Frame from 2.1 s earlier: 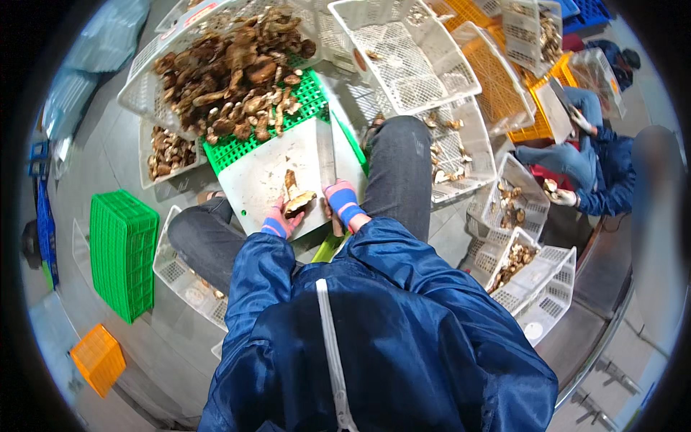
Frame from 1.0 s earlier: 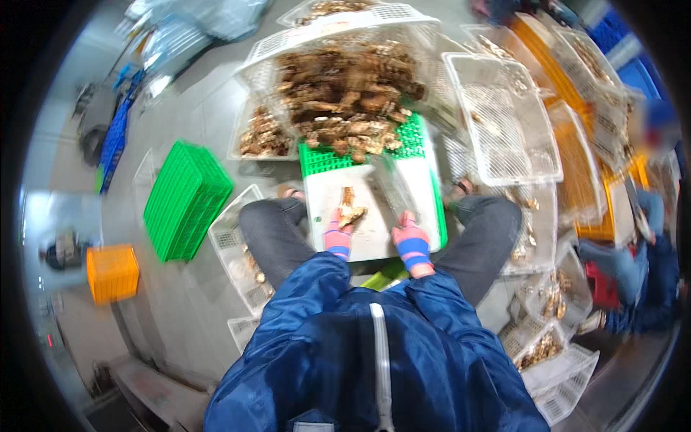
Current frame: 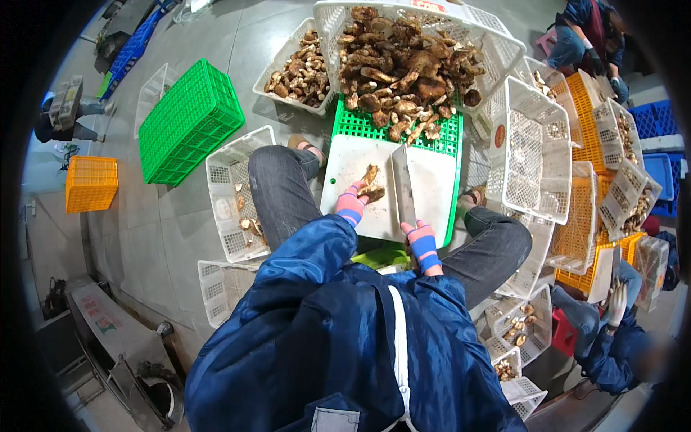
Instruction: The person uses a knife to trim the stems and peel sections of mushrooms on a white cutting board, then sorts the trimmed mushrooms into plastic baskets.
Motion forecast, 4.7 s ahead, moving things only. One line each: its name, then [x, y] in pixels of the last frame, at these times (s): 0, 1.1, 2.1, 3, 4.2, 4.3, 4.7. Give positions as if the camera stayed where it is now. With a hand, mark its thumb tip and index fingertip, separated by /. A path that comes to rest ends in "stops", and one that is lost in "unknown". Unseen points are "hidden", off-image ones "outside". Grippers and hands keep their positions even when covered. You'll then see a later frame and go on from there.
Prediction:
steel cleaver: [404, 189] [426, 191] [428, 190] [430, 190] stops
large brown mushroom: [369, 186] [379, 190] [390, 203] [379, 219] [393, 182] [390, 176] [391, 168]
left hand: [368, 198]/[366, 184] [379, 204]/[383, 192] [383, 190]/[384, 182] [381, 198]/[384, 193] [393, 192]/[385, 175] [387, 192]/[385, 176] [381, 188]/[383, 170]
right hand: [405, 224]/[417, 219] [418, 220]/[428, 219] [419, 217]/[423, 218] [418, 218]/[420, 223] [420, 216]/[424, 225] [420, 216]/[424, 224] [420, 222]/[434, 219]

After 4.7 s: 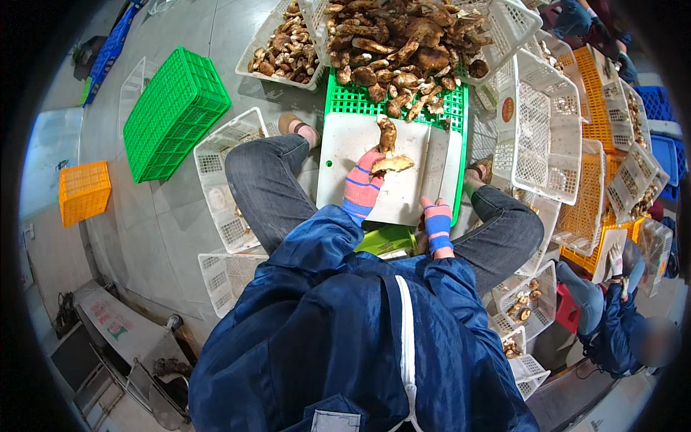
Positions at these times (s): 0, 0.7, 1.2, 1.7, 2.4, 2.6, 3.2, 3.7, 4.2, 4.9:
steel cleaver: [436, 167] [435, 168] [403, 170] [402, 176] [416, 169] [400, 169] [380, 181] [382, 173] [449, 174] [416, 169]
large brown mushroom: [390, 150] [381, 168] [380, 149] [379, 147] [382, 149] [373, 152] [376, 149] [379, 148] [382, 146] [382, 158]
left hand: [380, 172]/[381, 153] [378, 180]/[371, 165] [383, 163]/[371, 150] [386, 162]/[371, 147] [379, 162]/[370, 150] [369, 166]/[362, 157] [370, 165]/[364, 159] [371, 164]/[362, 157] [374, 144]/[372, 126] [382, 175]/[371, 169]
right hand: [423, 200]/[437, 196] [425, 202]/[427, 208] [411, 213]/[418, 200] [409, 219]/[416, 213] [416, 209]/[420, 212] [410, 213]/[415, 215] [400, 218]/[403, 214] [402, 208]/[405, 207] [439, 213]/[439, 218] [422, 212]/[428, 213]

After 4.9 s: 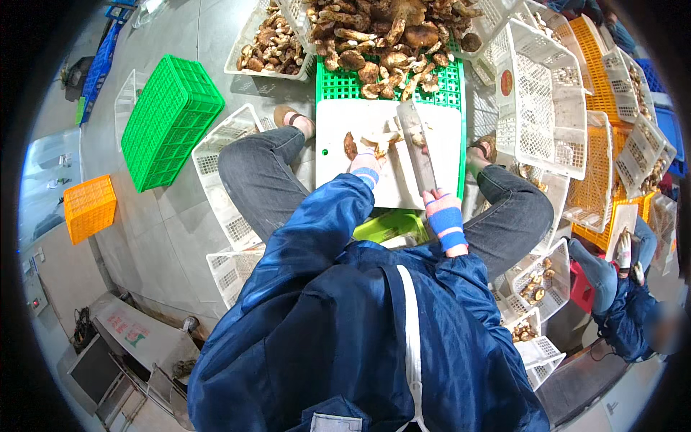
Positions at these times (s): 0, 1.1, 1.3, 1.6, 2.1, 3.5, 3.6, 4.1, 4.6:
steel cleaver: [417, 150] [420, 155] [416, 157] [413, 172] [421, 163] [418, 141] [418, 139] [445, 139] [447, 151]
large brown mushroom: [380, 141] [378, 144] [378, 142] [378, 141] [379, 140] [390, 152] stops
brown mushroom cap slices: [403, 127] [403, 127] [403, 127] [403, 127] [403, 127] [391, 113] [386, 112] [214, 139] hidden
left hand: [383, 159]/[371, 153] [379, 137]/[376, 120] [371, 132]/[364, 122] [374, 151]/[366, 147] [385, 144]/[369, 143] [407, 123]/[388, 103] [398, 123]/[380, 104] [205, 152]/[212, 127] [297, 117]/[286, 93]
right hand: [426, 195]/[432, 195] [435, 197]/[442, 199] [435, 202]/[442, 204] [437, 207]/[442, 208] [436, 200]/[443, 201] [432, 178]/[434, 184] [432, 179]/[434, 183] [452, 181]/[452, 186] [445, 187]/[445, 193]

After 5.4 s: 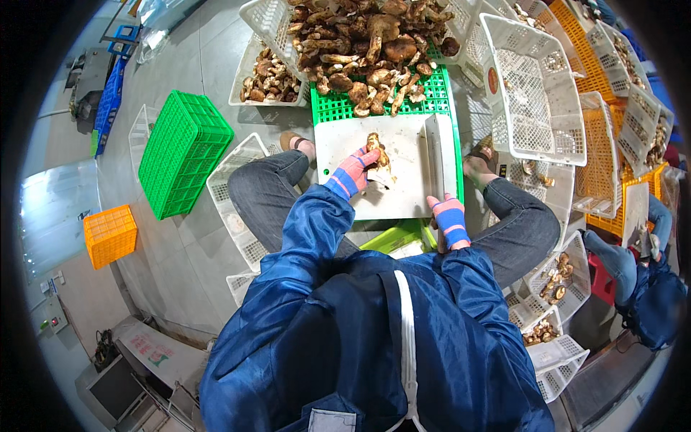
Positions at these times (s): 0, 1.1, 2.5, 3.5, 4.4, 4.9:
steel cleaver: [435, 160] [367, 193] [397, 173] [410, 163] [409, 138] [409, 138]
large brown mushroom: [376, 152] [354, 169] [356, 173] [360, 162] [548, 182] [517, 221]
left hand: [375, 152]/[380, 147] [364, 172]/[359, 164] [360, 180]/[357, 174] [369, 157]/[365, 159] [546, 184]/[544, 165] [526, 232]/[543, 222]
right hand: [432, 197]/[439, 200] [398, 227]/[402, 218] [417, 206]/[423, 198] [417, 192]/[425, 185] [521, 204]/[528, 180] [516, 221]/[511, 219]

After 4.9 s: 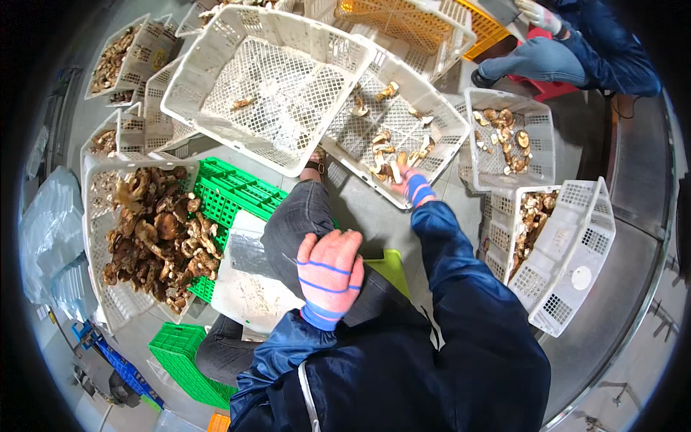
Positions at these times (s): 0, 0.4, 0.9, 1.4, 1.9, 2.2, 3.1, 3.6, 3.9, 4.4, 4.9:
large brown mushroom: [397, 171] [383, 174] [380, 163] [380, 163] [380, 163] hidden hidden hidden hidden hidden hidden
handful of trimmed mushroom pieces: hidden hidden hidden hidden hidden [381, 176] [376, 161] [374, 163] [385, 156] [409, 161] [365, 207]
left hand: [355, 261]/[356, 236] [368, 275]/[376, 261] [366, 265]/[370, 257] [362, 260]/[369, 255] [360, 257]/[364, 252] [355, 260]/[361, 256] [357, 268]/[360, 260] [360, 268]/[362, 261] [355, 261]/[360, 256] [335, 262]/[346, 247] [322, 262]/[325, 247]
right hand: [401, 163]/[397, 165] [393, 177]/[395, 177] [395, 170]/[399, 166] [397, 163]/[406, 160] [391, 156]/[393, 156] [391, 169]/[391, 171] [379, 159]/[378, 158] [376, 143]/[374, 146] [403, 139]/[385, 127] [434, 150]/[415, 141] [384, 195]/[366, 197]

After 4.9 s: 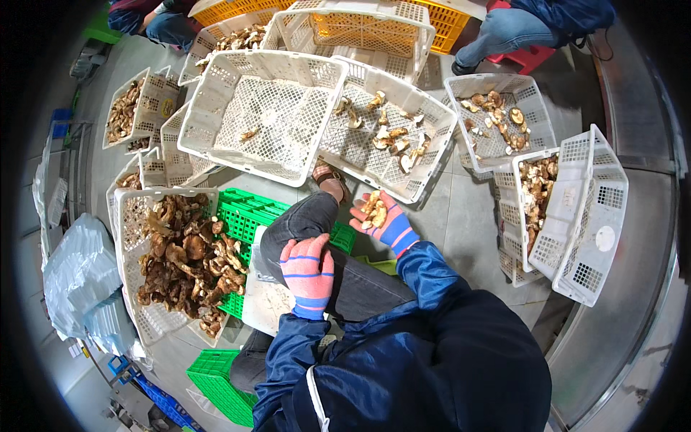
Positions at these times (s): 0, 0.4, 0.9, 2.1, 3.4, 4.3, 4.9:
handful of trimmed mushroom pieces: [374, 210] [315, 252] [302, 273] [283, 367] [252, 114] stops
large white plastic basket: [266, 114] [266, 114] [266, 114] [266, 114] [248, 118] [266, 99] [261, 96]
left hand: [326, 252]/[326, 237] [282, 254]/[301, 226] [258, 279]/[270, 248] [267, 357]/[278, 339] [325, 302]/[368, 292] [328, 310]/[338, 303] [334, 299]/[360, 295]
right hand: [384, 191]/[367, 196] [327, 259]/[320, 230] [317, 271]/[310, 249] [293, 379]/[265, 362] [309, 122]/[336, 103] [330, 131]/[332, 133] [423, 38]/[427, 36]

